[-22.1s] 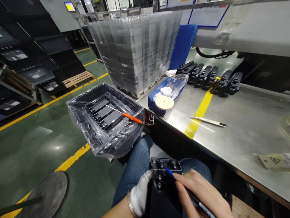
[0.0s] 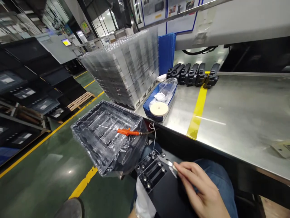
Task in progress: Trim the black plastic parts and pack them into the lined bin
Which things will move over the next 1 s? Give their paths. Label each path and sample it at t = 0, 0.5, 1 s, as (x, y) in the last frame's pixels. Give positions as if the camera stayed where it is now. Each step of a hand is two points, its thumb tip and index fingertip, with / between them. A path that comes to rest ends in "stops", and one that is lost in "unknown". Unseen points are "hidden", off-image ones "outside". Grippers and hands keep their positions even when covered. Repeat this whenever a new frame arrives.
black plastic part: hidden (164, 180) (168, 189)
flat metal trimming knife: (177, 170) (186, 167) (189, 170)
right hand: (184, 174)/(174, 166) (192, 175)/(182, 166) (191, 175)/(186, 177)

